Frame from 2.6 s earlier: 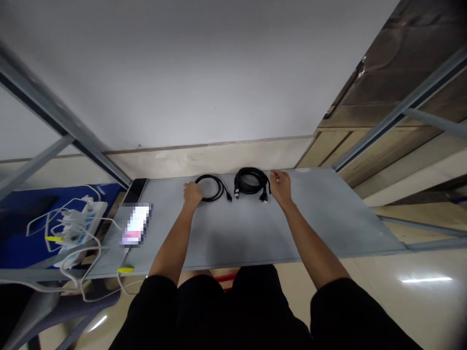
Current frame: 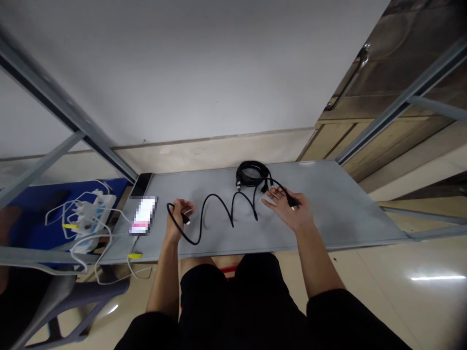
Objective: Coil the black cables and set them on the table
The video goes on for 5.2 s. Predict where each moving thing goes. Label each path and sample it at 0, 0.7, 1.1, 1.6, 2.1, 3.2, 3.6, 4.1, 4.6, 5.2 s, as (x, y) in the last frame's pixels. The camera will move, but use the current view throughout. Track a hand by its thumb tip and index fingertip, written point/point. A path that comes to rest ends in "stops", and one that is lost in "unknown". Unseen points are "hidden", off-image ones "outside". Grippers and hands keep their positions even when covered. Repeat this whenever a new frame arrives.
black cable: (226, 208) (225, 220) (224, 215) (212, 207) (208, 216) (218, 216) (222, 217) (218, 216) (216, 213) (218, 208)
left hand: (177, 196)/(186, 203) (234, 212)/(240, 203) (209, 216)/(211, 209) (183, 193)/(196, 200) (200, 210)/(198, 210) (208, 205)/(208, 205) (213, 201)/(218, 194) (214, 200)/(221, 194) (211, 196)/(217, 193) (207, 193)/(212, 188)
right hand: (286, 191)/(281, 192) (224, 222)/(220, 215) (241, 206)/(243, 209) (221, 200)/(218, 196) (209, 201)/(204, 198) (229, 208)/(226, 201) (231, 203)/(228, 201) (231, 208)/(232, 208) (238, 208)/(241, 212) (231, 210)/(231, 203)

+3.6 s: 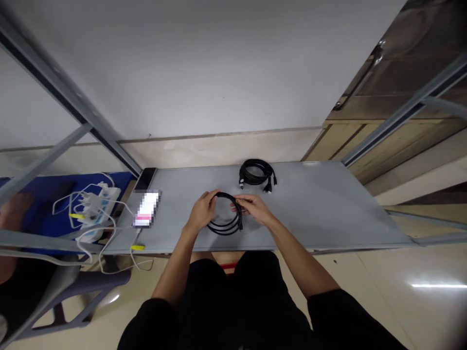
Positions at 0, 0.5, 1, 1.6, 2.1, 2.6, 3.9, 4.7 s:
black cable: (224, 213) (220, 212) (219, 208) (221, 204) (222, 206) (225, 211) (225, 207) (218, 189)
left hand: (216, 197)/(221, 190) (217, 196)/(224, 190) (214, 192)/(220, 189) stops
right hand: (233, 200)/(231, 198) (233, 205)/(234, 204) (241, 205)/(244, 208) (234, 206)/(234, 199) (229, 207)/(227, 208) (236, 202)/(235, 197) (231, 189)/(229, 192) (255, 169)/(252, 167)

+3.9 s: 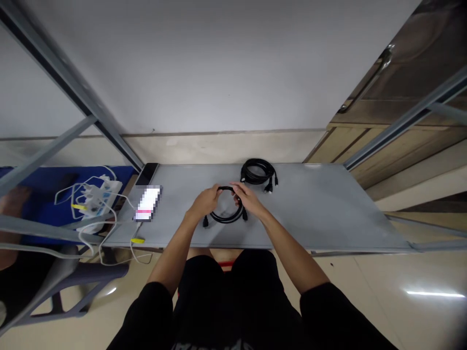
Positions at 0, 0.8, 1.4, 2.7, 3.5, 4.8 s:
black cable: (258, 170) (258, 170) (262, 162) (245, 199) (228, 194) (230, 210)
black cable: (225, 204) (219, 186) (219, 174) stops
left hand: (221, 191)/(223, 192) (213, 174)/(219, 171) (213, 164)/(217, 161) (242, 211)/(240, 207) (170, 188)/(175, 187) (236, 214)/(239, 207)
right hand: (232, 186)/(230, 190) (256, 168)/(253, 166) (274, 160)/(272, 161) (252, 189)/(253, 193) (290, 192)/(285, 184) unknown

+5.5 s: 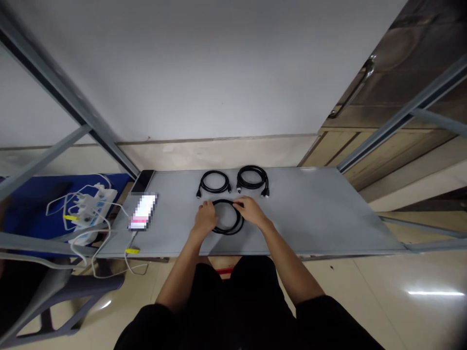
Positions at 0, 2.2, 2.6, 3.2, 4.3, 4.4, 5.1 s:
black cable: (226, 217) (226, 211) (225, 213) (221, 213) (219, 199) (217, 190) (217, 180)
left hand: (213, 215)/(215, 204) (217, 190)/(221, 189) (222, 194)/(226, 193) (217, 195)/(223, 193) (211, 188)/(217, 181) (209, 179)/(214, 174) (209, 173)/(211, 171)
right hand: (233, 204)/(231, 204) (238, 197)/(238, 202) (235, 197)/(238, 201) (239, 209)/(244, 214) (226, 191)/(224, 179) (227, 190)/(224, 176) (223, 178)/(223, 172)

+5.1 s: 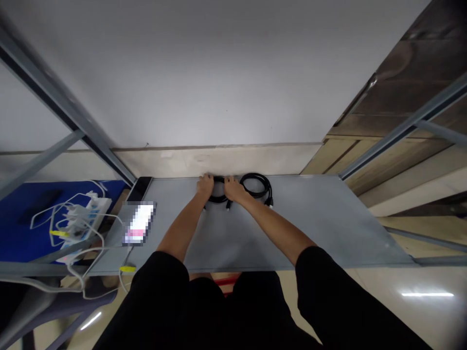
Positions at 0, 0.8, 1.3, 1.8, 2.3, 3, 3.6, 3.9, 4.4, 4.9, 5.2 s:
black cable: (255, 186) (256, 181) (239, 223) (247, 227) (256, 224) (234, 218) (228, 220) (222, 239) (221, 238) (223, 234) (226, 230)
left hand: (210, 181)/(212, 179) (205, 189)/(208, 184) (239, 226)/(234, 227) (249, 251)/(239, 241) (249, 242)/(251, 243) (189, 215)/(198, 212) (195, 212)/(205, 216) (228, 222)/(233, 221) (224, 241)/(224, 233) (212, 228)/(208, 225) (212, 224)/(219, 210)
right hand: (225, 187)/(224, 180) (268, 175)/(264, 173) (251, 231)/(245, 219) (253, 218)/(251, 230) (261, 212)/(261, 215) (278, 214)/(274, 212) (271, 214)/(265, 212) (230, 232)/(229, 231) (234, 231)/(246, 237) (235, 222)/(232, 221) (236, 216)/(236, 217)

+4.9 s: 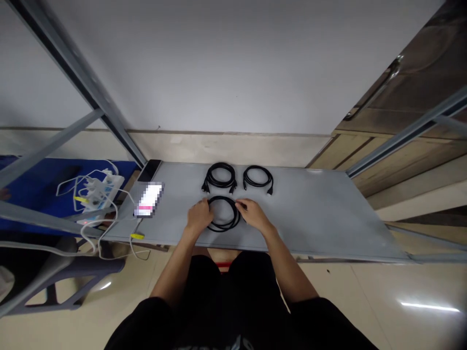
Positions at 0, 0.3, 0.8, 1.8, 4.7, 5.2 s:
black cable: (223, 214) (226, 211) (232, 211) (233, 215) (220, 174) hidden
left hand: (214, 209)/(210, 205) (214, 205)/(221, 193) (227, 199)/(232, 190) (237, 197)/(236, 200) (221, 174)/(216, 170) unknown
right hand: (235, 205)/(232, 205) (237, 199)/(236, 201) (235, 194)/(233, 190) (237, 194)/(240, 202) (228, 181)/(228, 175) (256, 167)/(265, 170)

